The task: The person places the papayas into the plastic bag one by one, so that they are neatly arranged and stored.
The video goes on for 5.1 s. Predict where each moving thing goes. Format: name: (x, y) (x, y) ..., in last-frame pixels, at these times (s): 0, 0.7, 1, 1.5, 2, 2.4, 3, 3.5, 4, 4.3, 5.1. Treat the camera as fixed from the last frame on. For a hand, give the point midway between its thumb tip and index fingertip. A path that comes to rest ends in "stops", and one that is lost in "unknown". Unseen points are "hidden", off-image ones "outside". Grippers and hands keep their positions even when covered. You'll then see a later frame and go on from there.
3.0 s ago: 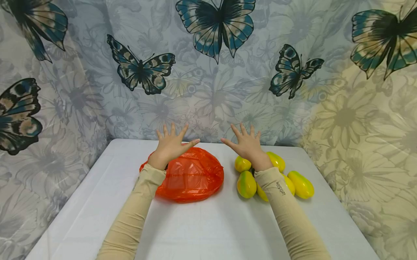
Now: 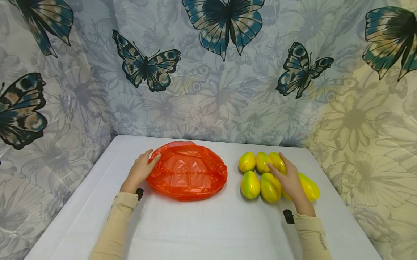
yellow papaya: (309, 188) (309, 188) (309, 188) (309, 188) (309, 188) (304, 184) (306, 183) (300, 172) (274, 163) (258, 157) (233, 156)
left hand: (160, 153) (157, 157) (156, 157) (155, 156) (155, 158) (153, 158) stops
right hand: (282, 158) (303, 168) (313, 173) (317, 178) (316, 180) (316, 182) (319, 183) (313, 172) (288, 162) (272, 157) (244, 155)

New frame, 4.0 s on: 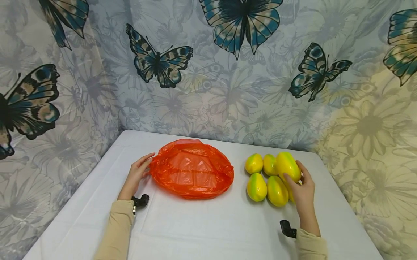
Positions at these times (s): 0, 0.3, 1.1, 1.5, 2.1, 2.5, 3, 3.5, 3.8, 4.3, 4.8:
yellow papaya: (288, 168) (271, 161) (245, 158) (234, 158) (225, 158) (218, 158) (209, 160) (202, 161) (197, 162) (190, 162) (184, 163)
right hand: (299, 166) (282, 160) (253, 157) (242, 157) (232, 158) (226, 158) (216, 159) (209, 160) (204, 161) (196, 161) (189, 162)

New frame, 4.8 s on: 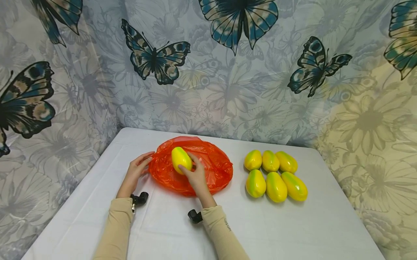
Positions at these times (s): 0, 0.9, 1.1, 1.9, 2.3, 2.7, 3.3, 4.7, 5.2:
yellow papaya: (182, 160) (173, 164) (172, 164) (170, 165) (170, 165) (165, 166) stops
right hand: (188, 159) (179, 162) (179, 162) (176, 162) (176, 162) (174, 164) (175, 164) (193, 157) (204, 155)

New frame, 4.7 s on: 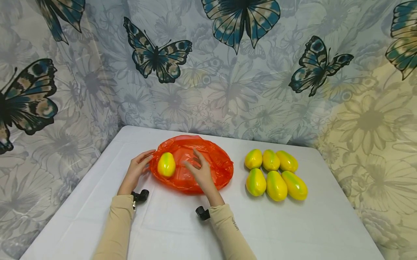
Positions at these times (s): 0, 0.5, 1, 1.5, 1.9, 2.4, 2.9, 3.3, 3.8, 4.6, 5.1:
right hand: (194, 155) (205, 153) (216, 152) (234, 152) (245, 152) (260, 151) (279, 153) (295, 156) (309, 165) unknown

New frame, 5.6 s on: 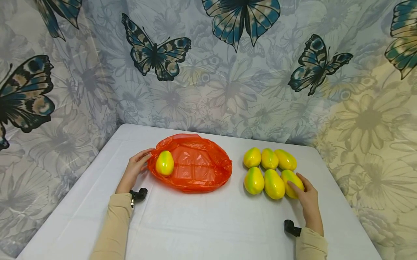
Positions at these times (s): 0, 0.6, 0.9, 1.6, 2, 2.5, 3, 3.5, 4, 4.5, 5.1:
yellow papaya: (293, 183) (296, 180) (299, 177) (286, 165) (271, 159) (255, 155) (241, 154) (227, 153) (213, 155) (205, 157) (195, 160)
right hand: (301, 177) (305, 173) (307, 169) (295, 157) (279, 152) (261, 148) (246, 148) (231, 148) (217, 149) (207, 151) (198, 155)

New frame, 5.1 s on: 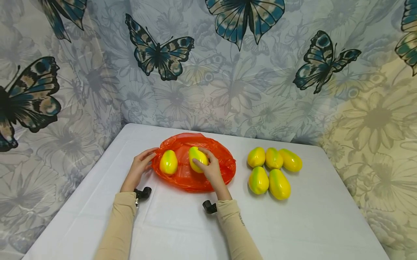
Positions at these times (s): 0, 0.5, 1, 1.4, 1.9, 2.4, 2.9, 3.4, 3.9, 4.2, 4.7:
yellow papaya: (198, 160) (190, 163) (186, 164) stops
right hand: (201, 154) (192, 157) (189, 159) (189, 160) (188, 162) (189, 161) (189, 163) (191, 161) (196, 158) (200, 156) (211, 153)

